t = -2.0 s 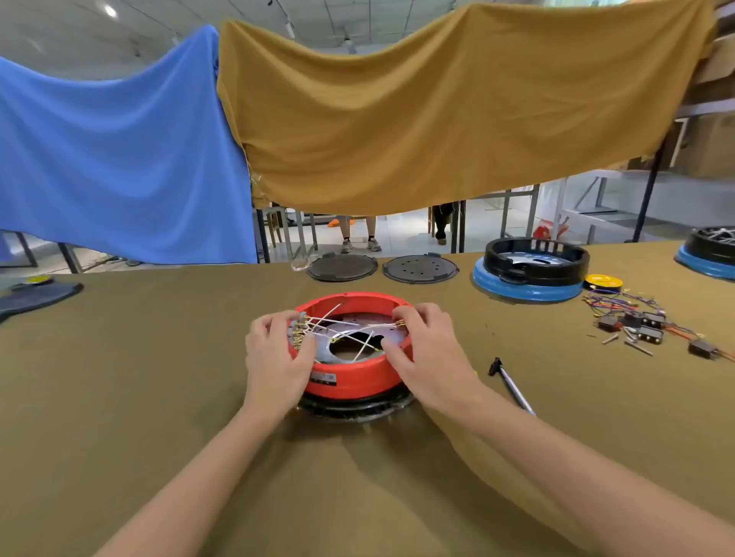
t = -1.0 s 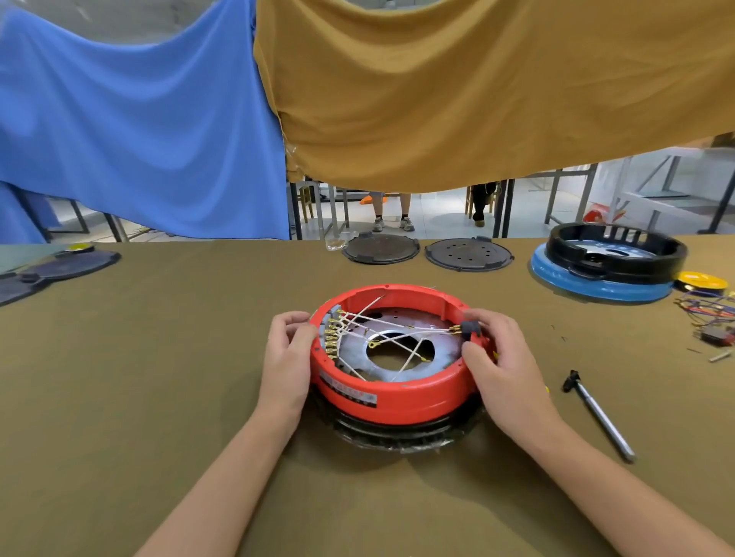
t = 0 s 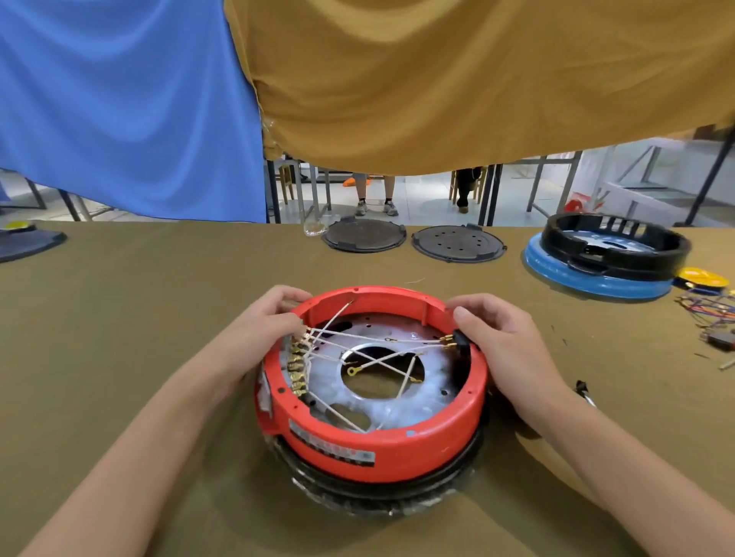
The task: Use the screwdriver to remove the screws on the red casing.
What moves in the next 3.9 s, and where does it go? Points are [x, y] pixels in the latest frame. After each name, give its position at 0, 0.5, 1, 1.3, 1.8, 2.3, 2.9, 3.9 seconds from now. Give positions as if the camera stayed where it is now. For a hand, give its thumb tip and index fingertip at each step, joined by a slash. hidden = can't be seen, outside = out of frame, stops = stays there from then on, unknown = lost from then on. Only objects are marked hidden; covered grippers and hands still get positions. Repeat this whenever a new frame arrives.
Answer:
red round casing with switches: [374, 390] [369, 404] [375, 417] [376, 412] [397, 392] [390, 367] [370, 332] [378, 406]
white wire with ring terminal: [396, 355] [392, 366] [396, 371] [398, 366] [433, 343] [427, 327] [388, 311] [401, 362]
left hand: [304, 335]/[319, 306] [301, 337]/[320, 311] [294, 350]/[330, 309] [285, 349]/[317, 311] [291, 285]/[323, 284] [310, 278]/[322, 262] [294, 292]/[301, 257] [299, 344]/[320, 327]
right hand: [458, 312]/[442, 308] [450, 327]/[437, 323] [440, 322]/[440, 301] [448, 314]/[452, 299] [471, 347]/[444, 305] [467, 337]/[455, 301] [455, 323]/[468, 260] [446, 329]/[454, 332]

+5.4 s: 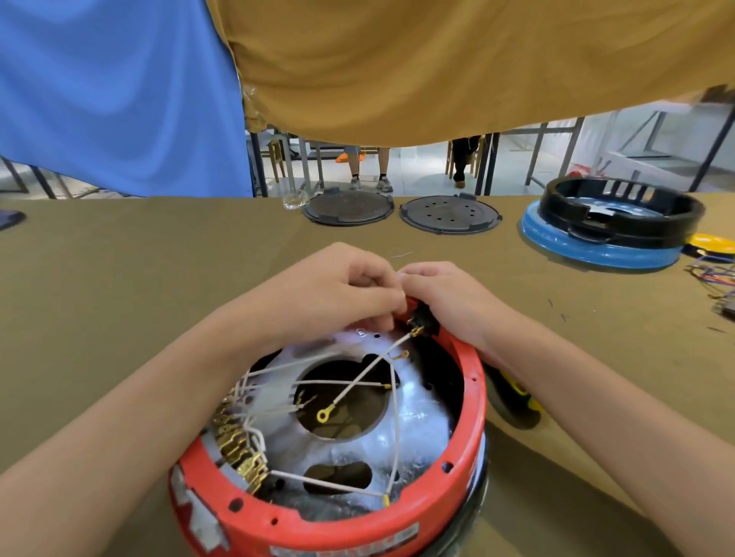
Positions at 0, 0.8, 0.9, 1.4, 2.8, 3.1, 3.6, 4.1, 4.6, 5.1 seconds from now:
red round casing with switches: [335, 442] [332, 419] [332, 419] [319, 411] [340, 419] [343, 422] [360, 458] [362, 435] [364, 441] [364, 435]
slim gray metal screwdriver: [624, 433] [624, 433] [624, 433] [624, 433] [624, 433] [635, 459] [443, 280] [427, 306] [425, 311] [423, 299]
short white wire: [370, 330] [354, 289] [379, 259] [495, 294] [496, 315] [496, 315] hidden hidden hidden hidden
white wire with ring terminal: [367, 371] [367, 371] [367, 371] [367, 371] [367, 371] [367, 371] [367, 371] [390, 374] stops
left hand: [402, 295]/[404, 312] [381, 250]/[386, 266] [369, 248]/[376, 259] [318, 286]/[325, 297] [330, 285]/[353, 284] [332, 288]/[357, 287] [366, 313]/[374, 295] [371, 316]/[370, 303] [377, 317]/[379, 304] [378, 318]/[380, 305]
right hand: [391, 283]/[387, 304] [382, 250]/[381, 258] [408, 229]/[402, 243] [512, 272]/[516, 287] [564, 395]/[605, 389] [598, 426]/[633, 431] [420, 277]/[421, 295] [408, 308]/[399, 313] [406, 311]/[400, 312] [397, 306]/[403, 305]

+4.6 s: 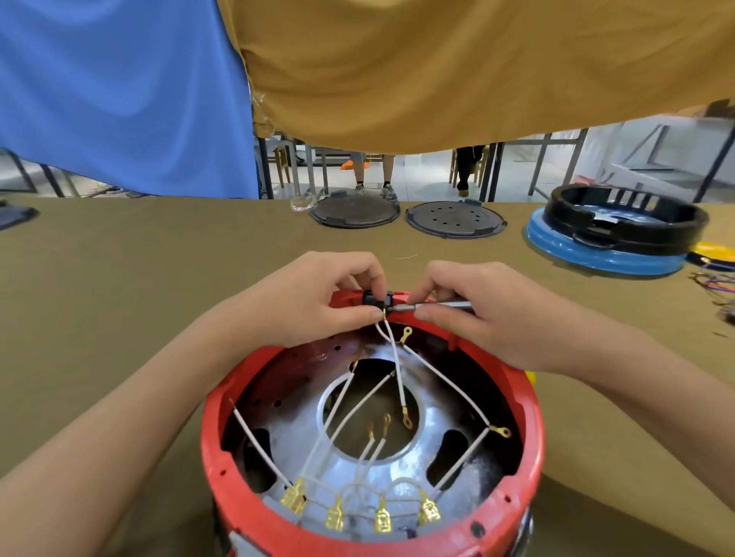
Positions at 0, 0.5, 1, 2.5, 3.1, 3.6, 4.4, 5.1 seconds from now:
red round casing with switches: [373, 431] [374, 425] [373, 427] [365, 426] [318, 450] [308, 440] [311, 432] [313, 435]
slim gray metal screwdriver: [434, 306] [432, 295] [435, 299] [433, 306] [417, 323] [411, 319] [410, 307] [431, 302]
white wire with ring terminal: [400, 370] [400, 363] [398, 365] [418, 371] [334, 391] [327, 379] [325, 370] [332, 370]
left hand: [386, 313]/[388, 300] [387, 313]/[389, 300] [384, 313]/[384, 300] [410, 311]/[374, 327] [383, 334]/[365, 342] [378, 317]/[372, 330] stops
right hand: [415, 306]/[409, 308] [406, 301]/[411, 301] [405, 305]/[412, 303] [415, 314]/[425, 312] [414, 317]/[423, 317] [406, 317]/[419, 318] [389, 306]/[418, 309] [394, 304]/[426, 314]

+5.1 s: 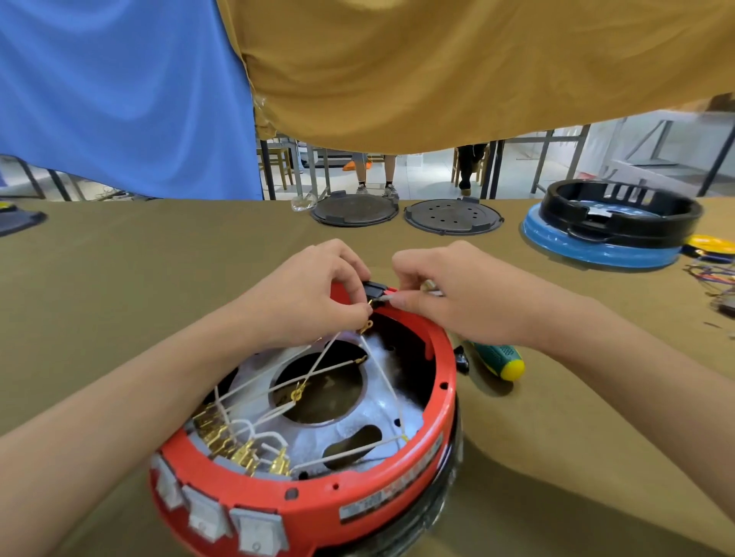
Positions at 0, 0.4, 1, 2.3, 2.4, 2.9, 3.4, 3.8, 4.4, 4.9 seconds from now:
slim gray metal screwdriver: [423, 294] [382, 302] [417, 294] hidden hidden hidden hidden [408, 298] [395, 298] [384, 298]
white wire with ring terminal: [323, 355] [323, 357] [323, 354] [326, 355] [319, 353] [328, 351] [319, 348] [320, 350] [338, 354] [317, 347]
right hand: [387, 296]/[417, 304] [400, 299]/[406, 301] [381, 299]/[408, 301] [386, 301]/[402, 298] [376, 300]/[407, 300] [388, 298]/[406, 301] [379, 297]/[407, 297] [389, 298]/[401, 300] [385, 299]/[405, 300] [384, 294]/[401, 294]

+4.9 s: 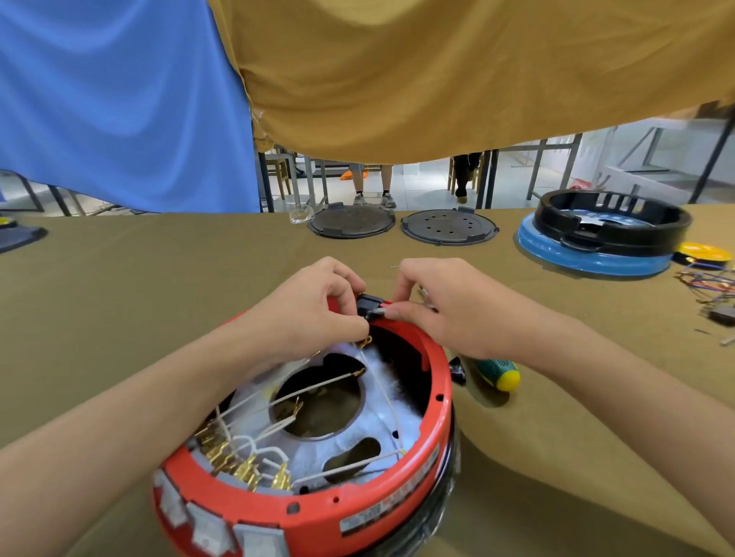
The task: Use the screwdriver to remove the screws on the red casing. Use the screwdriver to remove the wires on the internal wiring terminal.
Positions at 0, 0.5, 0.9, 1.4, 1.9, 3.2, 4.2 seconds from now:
red round casing with switches: [307, 428] [303, 416] [303, 416] [303, 415] [341, 416] [355, 427] [388, 424]
slim gray metal screwdriver: [381, 311] [408, 267] [411, 233] [499, 248] [523, 256] [409, 320] [417, 267]
white wire with ring terminal: [316, 361] [323, 334] [356, 291] [481, 297] [502, 299] hidden hidden
left hand: [360, 330]/[350, 332] [375, 292]/[365, 296] [357, 261]/[364, 266] [302, 295]/[323, 299] [311, 303]/[325, 310] [311, 317]/[348, 324] [297, 355]/[304, 333]
right hand: [381, 308]/[397, 307] [375, 286]/[390, 286] [404, 252]/[403, 262] [501, 269]/[502, 270] [523, 272]/[524, 282] [392, 323]/[389, 325] [424, 292]/[429, 296]

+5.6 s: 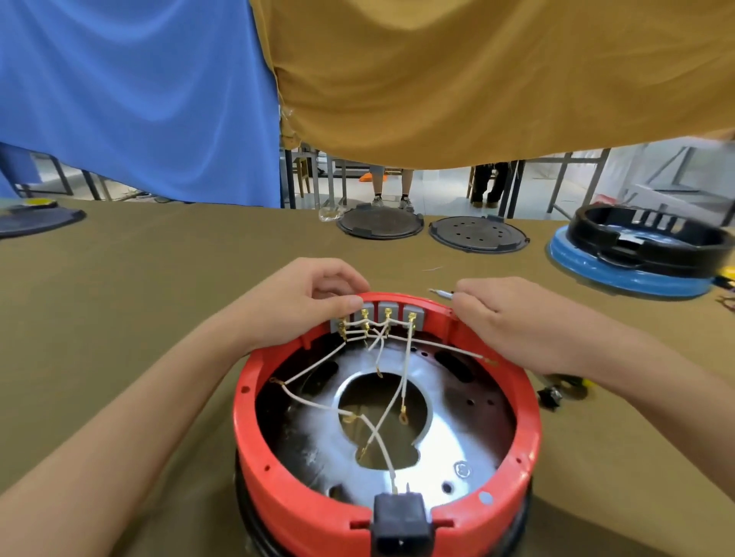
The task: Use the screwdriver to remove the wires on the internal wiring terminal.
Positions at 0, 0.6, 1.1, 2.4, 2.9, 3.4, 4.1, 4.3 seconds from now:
slim gray metal screwdriver: [444, 295] [449, 297] [459, 283] [441, 283] [435, 279] [445, 271] [436, 277] [436, 273]
left hand: [364, 298]/[374, 290] [369, 312]/[391, 297] [393, 332]/[416, 334] [411, 337]/[418, 337] stops
right hand: [448, 290]/[476, 323] [431, 291]/[421, 299] [438, 261]/[449, 286] [413, 265]/[435, 286] [404, 277]/[428, 299] [419, 257]/[429, 287] [407, 270]/[427, 294] [408, 260]/[425, 290]

